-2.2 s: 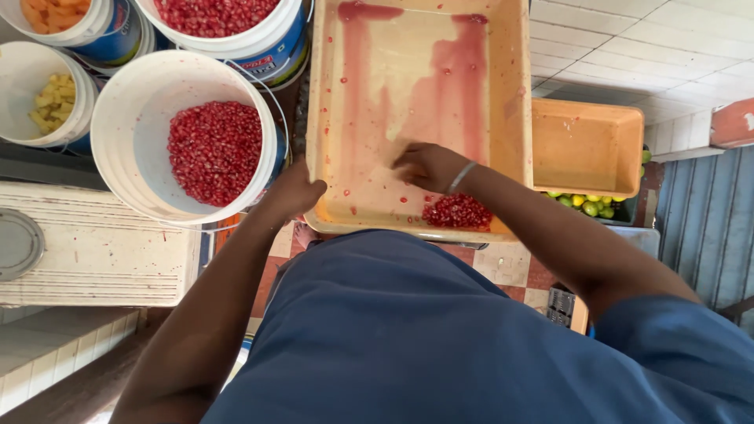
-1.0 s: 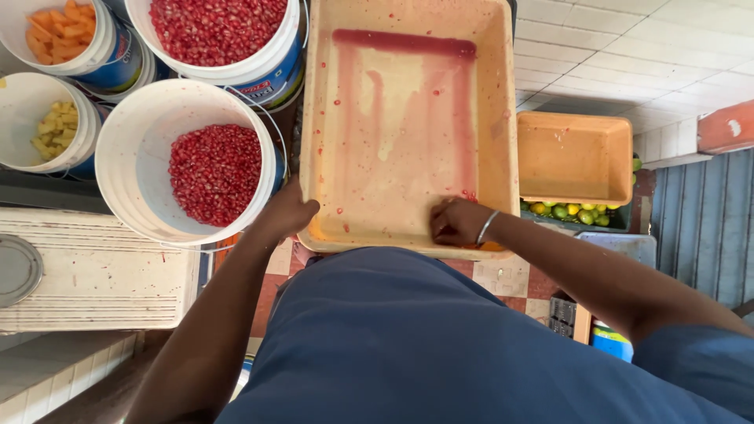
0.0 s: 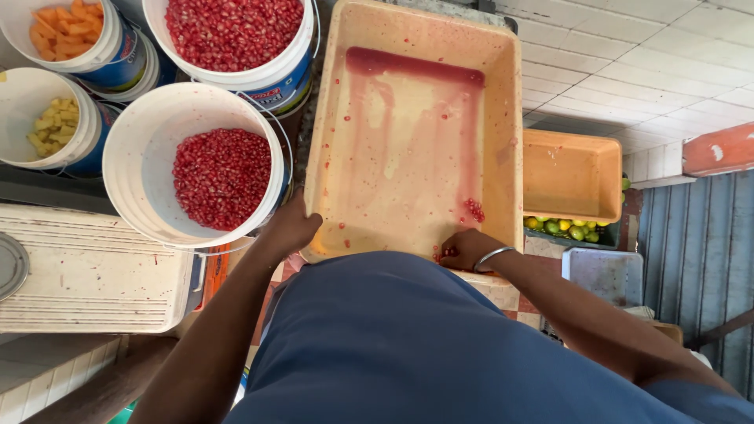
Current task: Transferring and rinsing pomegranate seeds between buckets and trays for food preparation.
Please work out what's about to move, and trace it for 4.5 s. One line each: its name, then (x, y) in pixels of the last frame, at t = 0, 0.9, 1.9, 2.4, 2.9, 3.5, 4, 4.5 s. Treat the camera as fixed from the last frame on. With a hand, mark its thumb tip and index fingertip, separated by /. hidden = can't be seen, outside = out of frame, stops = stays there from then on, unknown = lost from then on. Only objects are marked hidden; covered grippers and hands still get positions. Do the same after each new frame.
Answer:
large pale orange plastic tray: (415, 135) (403, 143) (384, 151) (404, 151) (412, 150) (407, 145) (407, 138) (412, 135)
handful of pomegranate seeds: (452, 250) (432, 245) (446, 255) (446, 255) (455, 262) hidden hidden (456, 259)
right hand: (442, 263)/(447, 259) (419, 260)/(428, 262) (402, 142)/(397, 136) (425, 201)/(422, 189) (397, 241)/(374, 229) (415, 263)/(410, 261) (459, 244)/(465, 246) (452, 263)/(454, 265)

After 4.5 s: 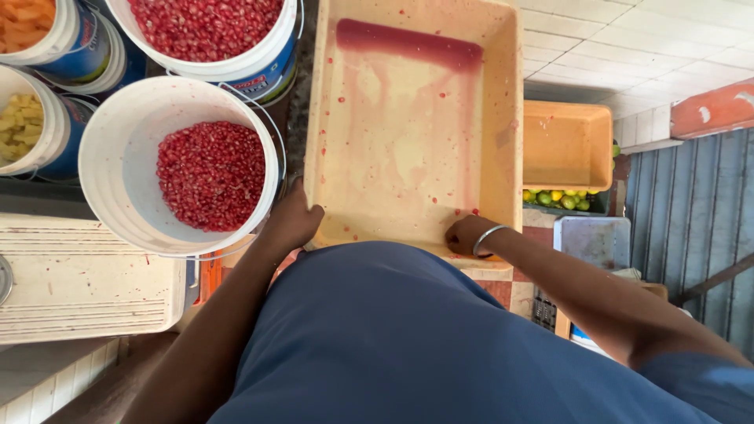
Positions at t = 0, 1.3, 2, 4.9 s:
large pale orange plastic tray: (413, 124) (433, 121) (440, 94) (440, 94)
handful of pomegranate seeds: (455, 240) (487, 217) (180, 188) hidden
left hand: (317, 206)/(307, 177) (345, 198)/(329, 165) (275, 237)/(270, 230) outside
right hand: (451, 245)/(453, 247) (483, 217)/(500, 226) (181, 186)/(181, 180) outside

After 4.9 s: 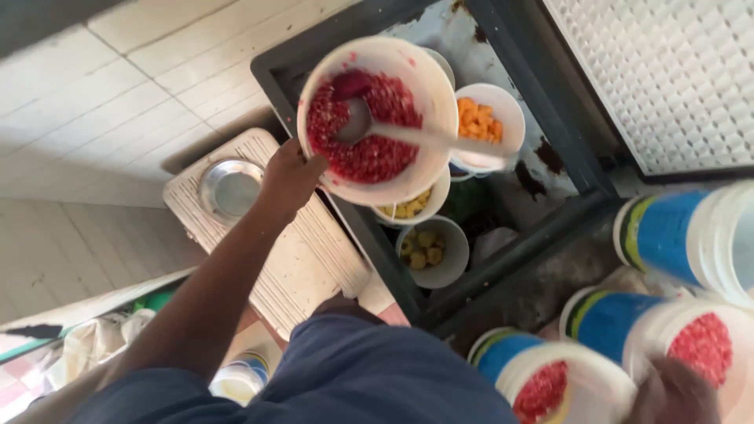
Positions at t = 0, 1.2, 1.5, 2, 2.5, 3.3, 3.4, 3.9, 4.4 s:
white bucket with blue and green label: (377, 120) (359, 269) (358, 269) (358, 263) (355, 256) (473, 280) (494, 281) (582, 345) outside
white bucket partly filled with pomegranate seeds: (560, 383) (560, 383) (560, 383) (560, 383) (560, 383) (560, 383) (560, 383) (533, 380) outside
metal ladle: (418, 135) (385, 305) (387, 301) (388, 302) (377, 296) (462, 348) (480, 343) (561, 388) outside
dark purple beetroot piece: (350, 85) hidden hidden hidden hidden outside outside outside outside
left hand: (323, 159)/(320, 158) (300, 279)/(290, 265) (300, 275)/(294, 261) (298, 270)/(292, 257) (299, 265)/(307, 243) (410, 300)/(419, 257) (430, 297)/(437, 252) (529, 332)/(525, 333) outside
right hand: (623, 346)/(625, 339) (373, 280)/(367, 262) (381, 277)/(375, 266) (377, 263)/(370, 253) (369, 256)/(376, 251) outside outside outside outside

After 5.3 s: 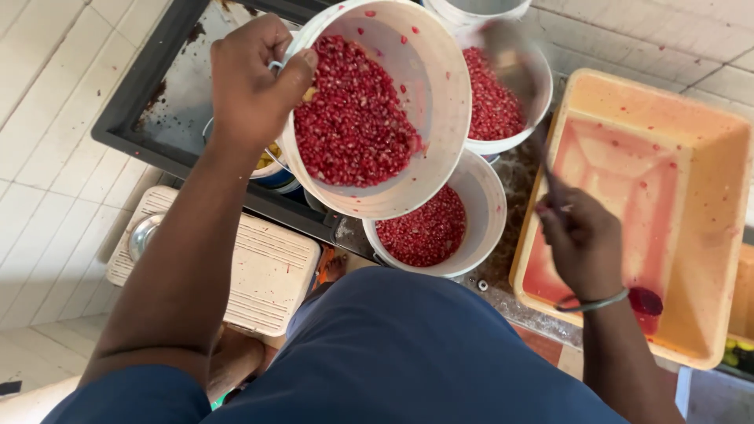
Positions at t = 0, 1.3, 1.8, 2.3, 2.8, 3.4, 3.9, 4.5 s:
white bucket with blue and green label: (375, 108) (374, 108) (319, 110) (150, 196) (200, 178) (403, 74) (422, 74) (419, 87)
metal ladle: (536, 147) (518, 136) stops
left hand: (307, 55)/(281, 69) (369, 41)/(331, 28) (262, 79)/(249, 82) (74, 209)/(64, 227) (122, 166)/(109, 186) (419, 28)/(382, 8) (431, 44)/(399, 13) (453, 61)/(418, 32)
right hand: (543, 208)/(544, 189) (389, 99)/(384, 66) outside outside (370, 89)/(367, 84) (352, 115)/(343, 84) (398, 164)/(390, 137) (392, 113)/(394, 78)

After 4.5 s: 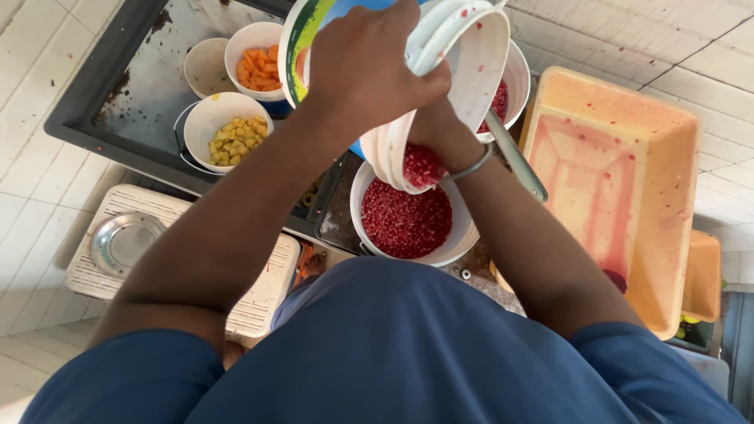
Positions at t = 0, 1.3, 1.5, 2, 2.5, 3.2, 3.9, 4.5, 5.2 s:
white bucket with blue and green label: (406, 88) (406, 82) (403, 84) (406, 81) (410, 88) (404, 86) (390, 81) (389, 79) (377, 72)
left hand: (439, 65)/(405, 35) (449, 92)/(412, 64) (446, 87)/(408, 67) (429, 82)/(392, 61) (425, 88)/(404, 51) (393, 74)/(368, 48) (380, 75)/(344, 56) (373, 82)/(339, 58) (361, 83)/(332, 58)
right hand: (376, 113)/(377, 78) (392, 89)/(387, 66) (372, 137)/(368, 93) (417, 173)/(417, 127) (360, 121)/(349, 93) (417, 167)/(401, 127) (358, 129)/(342, 111) (408, 147)/(386, 107) (368, 136)/(361, 119)

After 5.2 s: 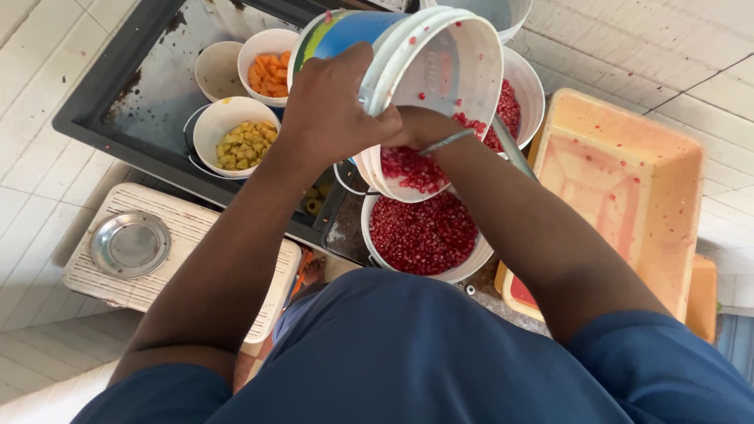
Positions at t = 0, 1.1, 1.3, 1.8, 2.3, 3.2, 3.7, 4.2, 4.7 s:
white bucket with blue and green label: (406, 94) (411, 99) (409, 99) (413, 98) (400, 109) (422, 105) (419, 105) (407, 108) (420, 101)
left hand: (390, 104)/(363, 79) (390, 136)/(367, 101) (386, 129)/(363, 98) (375, 122)/(358, 94) (337, 154)/(334, 123) (383, 154)/(354, 133) (377, 159)/(352, 135) (352, 158)/(337, 138) (369, 160)/(347, 140)
right hand: (384, 151)/(377, 133) (371, 131)/(362, 101) (363, 148)/(355, 131) (423, 187)/(416, 160) (303, 107)/(306, 90) (355, 141)/(349, 130) (412, 174)/(413, 159) (337, 142)/(325, 132) (364, 136)/(356, 126)

